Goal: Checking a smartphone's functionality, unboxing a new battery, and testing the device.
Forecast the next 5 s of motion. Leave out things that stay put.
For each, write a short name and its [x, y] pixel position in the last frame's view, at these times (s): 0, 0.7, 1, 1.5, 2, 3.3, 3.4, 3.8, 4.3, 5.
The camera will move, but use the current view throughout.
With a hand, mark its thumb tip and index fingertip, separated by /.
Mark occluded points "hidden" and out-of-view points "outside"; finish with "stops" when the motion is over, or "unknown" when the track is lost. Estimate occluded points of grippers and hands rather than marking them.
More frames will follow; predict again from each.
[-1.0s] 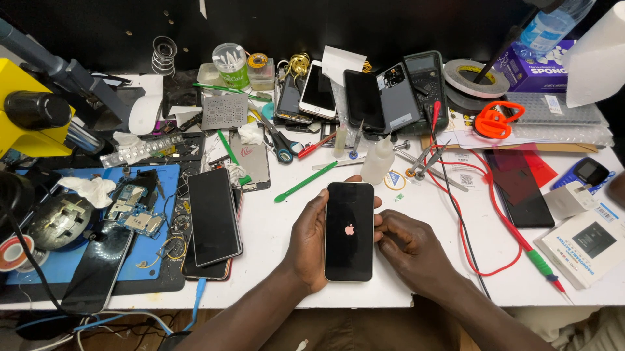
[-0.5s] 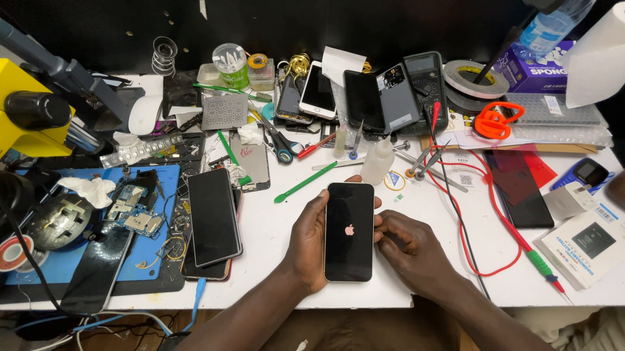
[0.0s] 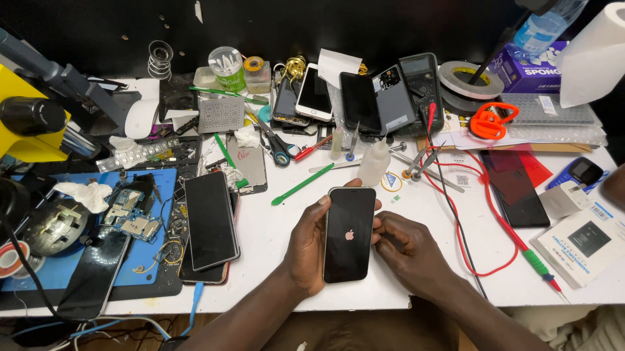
light green iPhone: [349, 235] [353, 240] [350, 235] [349, 229] [358, 217] [344, 215] stops
left hand: [328, 198]/[361, 183] [341, 211]/[363, 187] [332, 208]/[340, 174] [318, 198]/[330, 180] [328, 202]/[334, 171] [318, 196]/[362, 187] stops
right hand: [375, 237]/[370, 245] [378, 240]/[375, 247] [382, 230]/[370, 218] [361, 274]/[366, 203] [372, 263]/[372, 197] [378, 229]/[366, 226] [376, 231]/[367, 225] stops

